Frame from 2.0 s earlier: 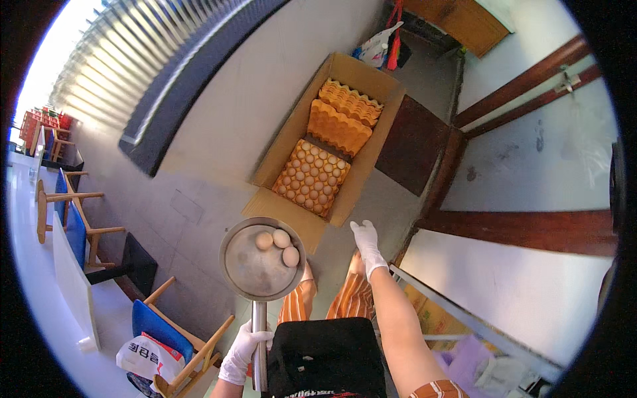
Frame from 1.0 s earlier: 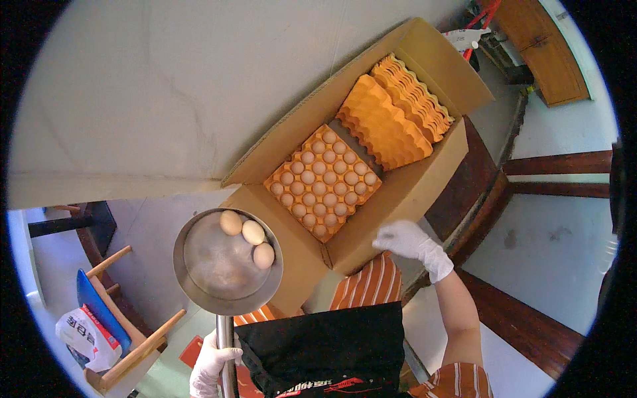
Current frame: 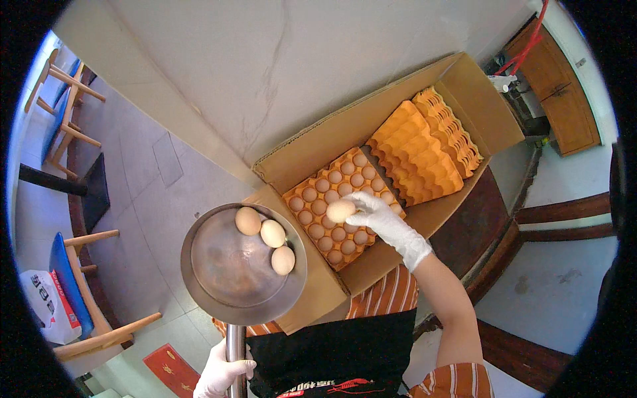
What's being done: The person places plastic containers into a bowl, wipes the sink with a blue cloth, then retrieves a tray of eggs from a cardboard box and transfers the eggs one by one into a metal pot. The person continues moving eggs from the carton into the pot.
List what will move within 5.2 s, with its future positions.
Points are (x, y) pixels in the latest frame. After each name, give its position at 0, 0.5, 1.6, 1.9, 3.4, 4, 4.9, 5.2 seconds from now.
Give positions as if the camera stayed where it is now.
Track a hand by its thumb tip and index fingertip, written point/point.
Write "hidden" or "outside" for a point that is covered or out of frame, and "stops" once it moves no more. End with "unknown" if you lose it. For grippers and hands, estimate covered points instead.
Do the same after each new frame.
light brown egg: (340, 211) (258, 255) (258, 262) stops
light brown egg: (351, 226) (351, 226) (348, 221) (347, 220) (289, 283) (350, 225) stops
light brown egg: (318, 207) (318, 207) (318, 207) (318, 207) (318, 207) (318, 207) (322, 205) (332, 200)
right hand: (346, 220)/(343, 201) (263, 262)/(262, 251) (348, 225)/(348, 221) (353, 227)/(346, 213) (296, 290)/(287, 270) (355, 230)/(355, 221) (322, 210)/(321, 198) (339, 206)/(334, 190)

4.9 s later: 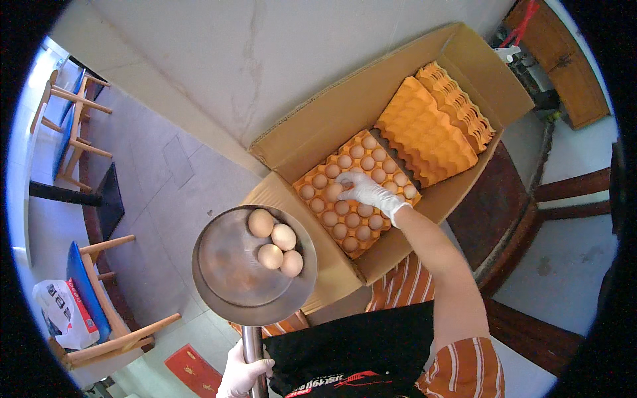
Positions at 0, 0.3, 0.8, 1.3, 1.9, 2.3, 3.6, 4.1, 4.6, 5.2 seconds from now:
light brown egg: (335, 191) (345, 184) (284, 292) (280, 290) (277, 288) stops
light brown egg: (390, 188) (390, 188) (390, 188) (390, 188) (389, 188) (388, 187) (246, 244) stops
right hand: (335, 197)/(334, 184) (352, 190)/(346, 174) (290, 296)/(289, 291) (281, 290)/(279, 284) (388, 194)/(393, 186) (387, 194)/(390, 184) (300, 221)/(307, 219) (384, 215)/(385, 210) (373, 225)/(382, 219) (377, 223)/(378, 211)

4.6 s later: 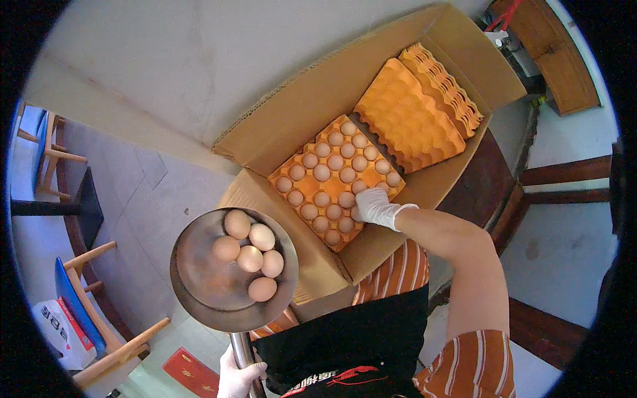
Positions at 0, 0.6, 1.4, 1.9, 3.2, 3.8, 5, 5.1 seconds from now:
light brown egg: (346, 200) (346, 200) (346, 200) (346, 200) (304, 217) (236, 302) stops
light brown egg: (358, 213) (358, 208) (332, 225) (240, 289) (236, 276) hidden (234, 282) (233, 282)
right hand: (355, 215)/(365, 208) (360, 213)/(360, 200) (351, 233)/(335, 212) (259, 290)/(250, 280) (314, 225)/(313, 203) (238, 302)/(234, 291) (335, 238)/(331, 234) (337, 240)/(329, 230)

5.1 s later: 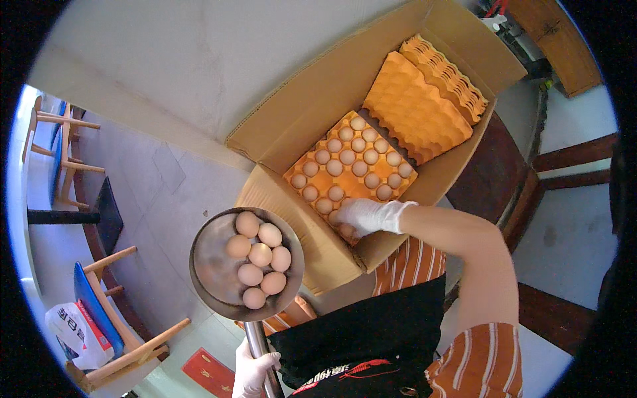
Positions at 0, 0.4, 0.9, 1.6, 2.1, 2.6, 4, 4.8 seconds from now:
light brown egg: (346, 228) (343, 226) (226, 279) (224, 269) stops
light brown egg: (324, 206) (324, 206) (324, 206) (324, 206) (324, 206) (323, 204) (261, 239) (225, 229)
right hand: (352, 233)/(344, 224) (350, 240)/(336, 212) (233, 282)/(230, 275) (350, 137)/(348, 138) (378, 144)/(381, 142) (331, 207)/(329, 202) (286, 243)/(265, 225) (228, 247)/(225, 235)

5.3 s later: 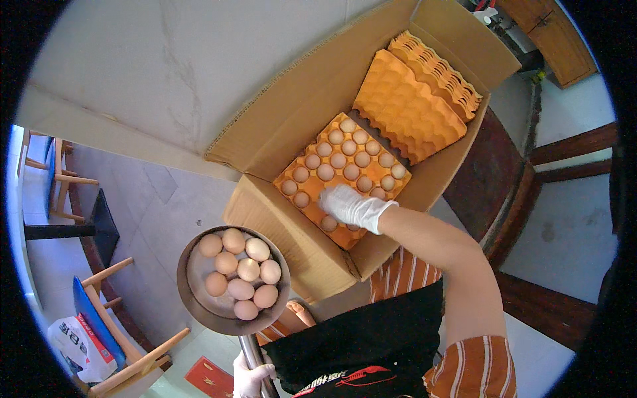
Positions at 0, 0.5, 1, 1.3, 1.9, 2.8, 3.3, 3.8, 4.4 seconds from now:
long-handled metal pot: (233, 280) (235, 281) (241, 278) (244, 276) (235, 279) (237, 279) (241, 278) (245, 275) (247, 275)
light brown egg: (329, 223) (326, 217) (303, 225) (232, 306) (225, 305) (227, 306) (229, 305) (232, 303) hidden
light brown egg: (325, 172) (325, 172) (325, 172) (325, 172) (325, 172) (324, 165) (323, 192) (272, 234) (207, 296)
right hand: (330, 211)/(330, 207) (335, 220)/(329, 213) (311, 241)/(299, 213) (242, 306)/(240, 299) (240, 286)/(246, 280) (324, 169)/(324, 158) (333, 202)/(312, 167) (274, 234)/(264, 223) (208, 302)/(207, 294)

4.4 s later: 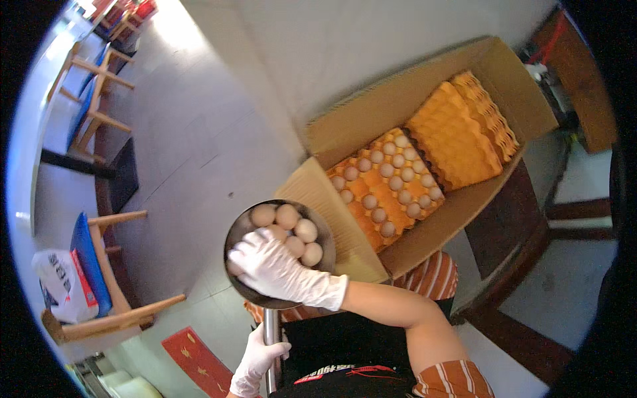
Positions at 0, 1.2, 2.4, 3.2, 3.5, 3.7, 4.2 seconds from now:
light brown egg: (350, 173) (350, 173) (372, 176) (286, 231) (261, 234) (259, 231) (247, 228)
right hand: (241, 269)/(242, 261) (360, 164)/(357, 157) (380, 189)/(370, 163) (299, 242)/(290, 213) (270, 241)/(265, 216) (267, 238)/(264, 220) (272, 234)/(273, 226)

